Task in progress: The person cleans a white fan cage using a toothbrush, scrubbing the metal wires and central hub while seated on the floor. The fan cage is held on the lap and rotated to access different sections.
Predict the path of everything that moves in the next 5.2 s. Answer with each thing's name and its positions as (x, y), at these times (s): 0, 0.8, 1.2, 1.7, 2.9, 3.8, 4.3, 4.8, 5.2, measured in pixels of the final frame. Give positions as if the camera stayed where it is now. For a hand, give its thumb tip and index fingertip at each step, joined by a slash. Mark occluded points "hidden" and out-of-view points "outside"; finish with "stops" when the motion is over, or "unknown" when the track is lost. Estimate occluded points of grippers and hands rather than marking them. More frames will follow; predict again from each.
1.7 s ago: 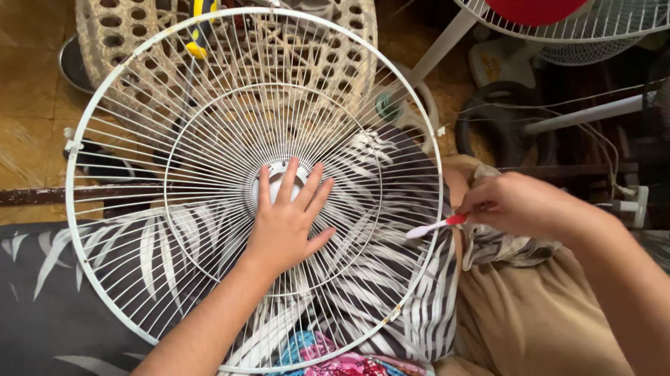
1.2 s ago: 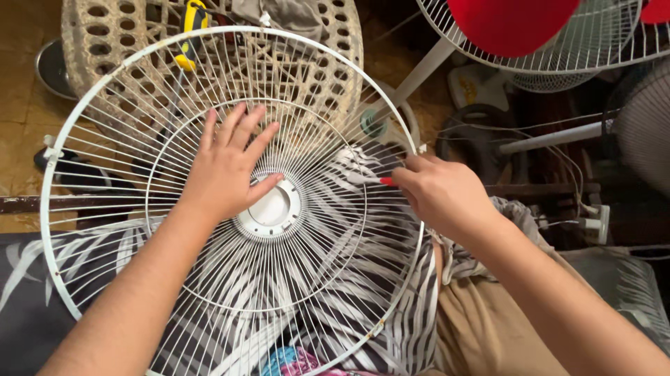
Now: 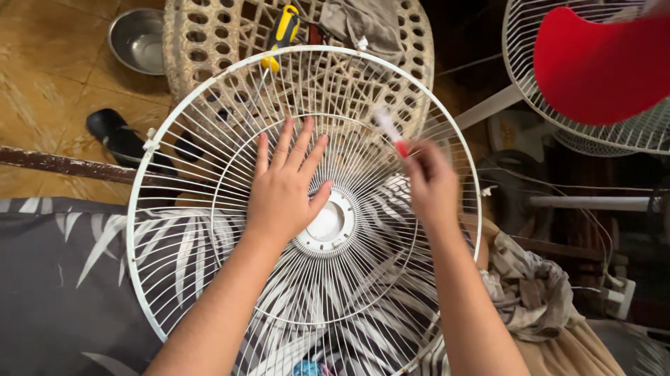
white wire fan cage: (318, 218) (318, 219) (313, 217) (308, 224) (314, 229) (325, 216) (326, 215) (333, 218) (342, 219)
red and white toothbrush: (402, 149) (368, 153) (358, 129) (300, 140) (254, 177) (273, 241) (292, 275) (306, 312) (231, 270)
left hand: (331, 182)/(324, 136) (332, 188)/(317, 140) (225, 206)/(191, 155) (158, 187)/(144, 155) (165, 185)/(152, 154) (170, 180)/(159, 152) (172, 178)/(165, 150) (177, 178)/(168, 149) (179, 175)/(184, 157)
right hand: (407, 163)/(408, 150) (371, 167)/(370, 160) (365, 135)/(361, 125) (308, 146)/(299, 143) (248, 188)/(241, 189) (268, 247)/(261, 250) (304, 281)/(295, 272) (312, 323)/(304, 312) (245, 283)/(244, 273)

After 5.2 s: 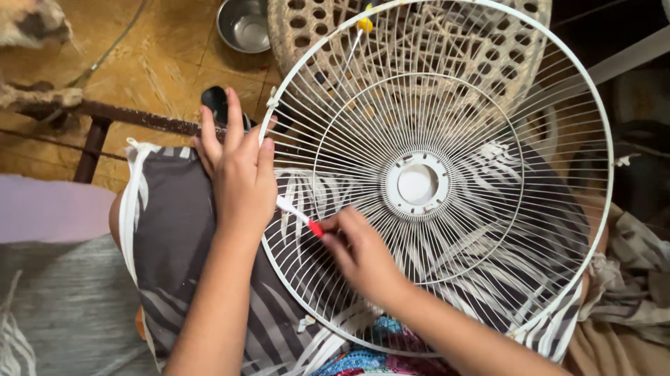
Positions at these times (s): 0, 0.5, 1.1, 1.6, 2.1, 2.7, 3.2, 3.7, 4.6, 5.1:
red and white toothbrush: (316, 229) (341, 253) (371, 148) (383, 130) (402, 112) (409, 131) (371, 175) (388, 167) (409, 213) (427, 201)
right hand: (328, 241)/(327, 232) (357, 267)/(350, 254) (377, 155)/(377, 147) (389, 144)/(395, 138) (412, 131)/(414, 124) (412, 153)/(416, 151) (388, 180)/(395, 178) (392, 193)/(392, 182) (421, 209)/(412, 200) (433, 222)/(431, 213)

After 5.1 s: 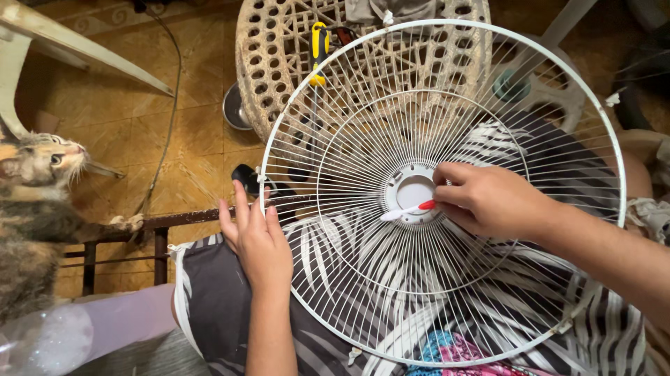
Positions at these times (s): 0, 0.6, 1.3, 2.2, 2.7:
white wire fan cage: (421, 192) (420, 191) (420, 192) (409, 196) (408, 200)
red and white toothbrush: (427, 206) (442, 249) (414, 241) (266, 130) (290, 109)
left hand: (272, 211)/(270, 194) (272, 209)/(267, 191) (272, 210)/(267, 196) (284, 223)/(259, 192) (282, 224)/(259, 195)
right hand: (440, 223)/(436, 216) (448, 252)/(445, 243) (421, 242)/(417, 237) (275, 120)/(269, 97) (296, 107)/(297, 80)

